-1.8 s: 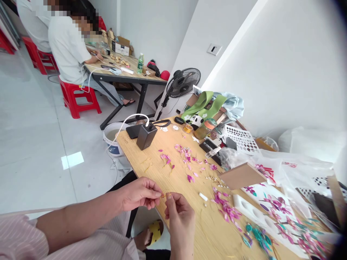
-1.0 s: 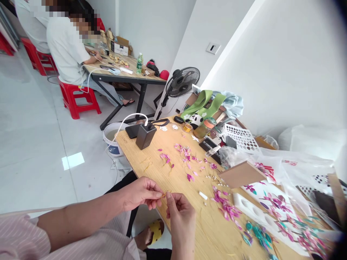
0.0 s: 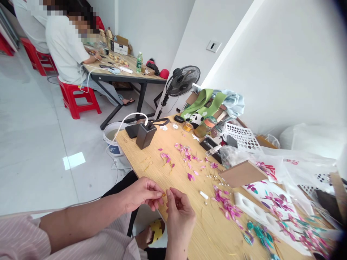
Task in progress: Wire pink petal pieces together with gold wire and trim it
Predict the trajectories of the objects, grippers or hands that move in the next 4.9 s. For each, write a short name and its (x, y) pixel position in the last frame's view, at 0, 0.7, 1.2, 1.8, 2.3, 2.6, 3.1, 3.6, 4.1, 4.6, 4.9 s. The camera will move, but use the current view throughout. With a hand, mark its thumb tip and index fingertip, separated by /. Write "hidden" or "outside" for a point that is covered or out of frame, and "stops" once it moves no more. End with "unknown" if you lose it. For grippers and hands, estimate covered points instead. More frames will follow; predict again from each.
short gold wire piece: (165, 193) (165, 193) (165, 192) (166, 191) (166, 191) (166, 191) (165, 191) (163, 190) (153, 169) (145, 158) (142, 160)
left hand: (167, 194)/(164, 200) (166, 194)/(161, 197) (166, 194)/(161, 199) (162, 197)/(161, 201) (159, 193)/(163, 198) (158, 192)/(162, 199) (157, 192)/(161, 198) (160, 191)/(159, 197) (152, 171)/(150, 174) (141, 156)/(143, 160) (142, 156)/(142, 158)
right hand: (169, 191)/(169, 191) (173, 189)/(167, 195) (170, 189)/(165, 198) (170, 189)/(167, 199) (171, 189)/(167, 200) (174, 188)/(167, 197) (173, 189)/(166, 196) (168, 188)/(164, 199) (167, 181)/(163, 189) (159, 169)/(155, 173) (163, 174)/(160, 174)

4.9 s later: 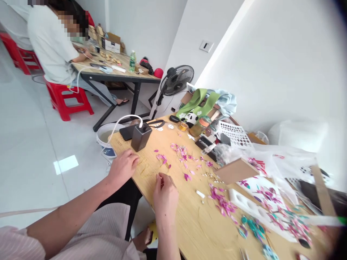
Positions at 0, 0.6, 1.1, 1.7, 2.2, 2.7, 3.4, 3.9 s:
long gold wire: hidden (194, 222) (209, 246) outside hidden outside outside (199, 236)
left hand: (138, 159)/(138, 161) (182, 213)/(192, 212) (198, 234)/(200, 236) outside outside outside outside (190, 213)/(191, 221)
right hand: (160, 176)/(157, 177) (206, 231)/(201, 230) outside unknown

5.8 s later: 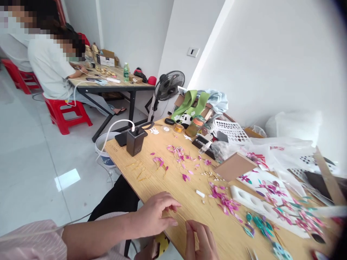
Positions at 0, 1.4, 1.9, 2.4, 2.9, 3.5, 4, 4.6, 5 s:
long gold wire: (182, 217) (182, 219) (181, 217) (179, 217) (180, 217) (179, 218) (180, 224) (182, 221) (184, 224)
left hand: (174, 223)/(181, 209) (177, 214)/(177, 219) (175, 214)/(177, 218) (175, 215)/(178, 218) (174, 216)/(180, 214) (171, 214)/(177, 214) (177, 218)/(175, 225) (173, 223)/(184, 215) (169, 222)/(186, 205)

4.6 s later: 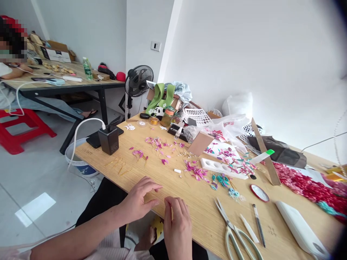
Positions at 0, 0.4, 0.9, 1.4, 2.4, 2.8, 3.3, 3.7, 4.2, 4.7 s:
left hand: (156, 199)/(163, 190) (152, 199)/(164, 181) (152, 199)/(164, 182) (152, 200)/(164, 182) (152, 200)/(163, 181) (152, 200)/(163, 182) (156, 202)/(165, 185) (159, 200)/(167, 188) (158, 202)/(167, 187) (158, 205)/(166, 186)
right hand: (168, 203)/(163, 206) (168, 202)/(164, 204) (168, 202)/(164, 204) (168, 202)/(164, 203) (167, 202)/(163, 204) (168, 202)/(165, 203) (170, 202)/(167, 204) (172, 202)/(168, 204) stops

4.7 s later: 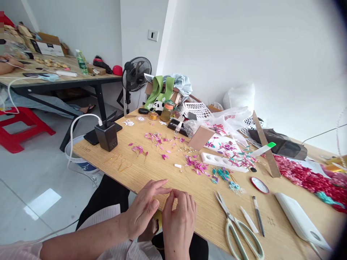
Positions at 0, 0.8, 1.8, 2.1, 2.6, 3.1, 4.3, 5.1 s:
long gold wire: (167, 193) (157, 244) (152, 250) (152, 251) (155, 240) (152, 235) (148, 232) (143, 230)
left hand: (158, 201)/(166, 182) (160, 191)/(164, 175) (164, 189)/(170, 198) (163, 189)/(172, 196) (168, 193)/(165, 197) (165, 189)/(160, 194) (161, 182)/(162, 186) (166, 184)/(163, 191)
right hand: (174, 194)/(170, 198) (174, 192)/(170, 194) (171, 193)/(169, 197) (171, 195)/(168, 199) (170, 195)/(167, 194) (170, 195)/(166, 193) (154, 201)/(160, 192) (160, 204)/(161, 195)

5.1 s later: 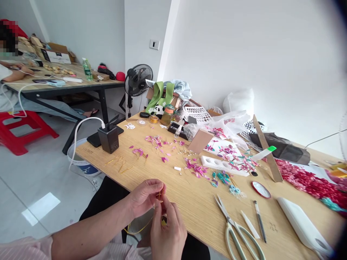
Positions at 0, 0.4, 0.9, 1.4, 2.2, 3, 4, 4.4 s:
long gold wire: (142, 230) (143, 224) (144, 224) (144, 233) (147, 228) (155, 244) outside outside
left hand: (164, 185)/(162, 191) (165, 186)/(163, 192) (165, 188)/(166, 194) (167, 203)/(163, 202) (170, 200)/(162, 201) (180, 211)/(171, 215) (208, 223)/(209, 231) (209, 225)/(209, 234)
right hand: (159, 205)/(160, 196) (160, 205)/(158, 199) (163, 203)/(157, 207) (164, 206)/(158, 210) (167, 204)/(160, 209) (175, 215)/(168, 223) (210, 248)/(203, 255) (211, 246)/(202, 256)

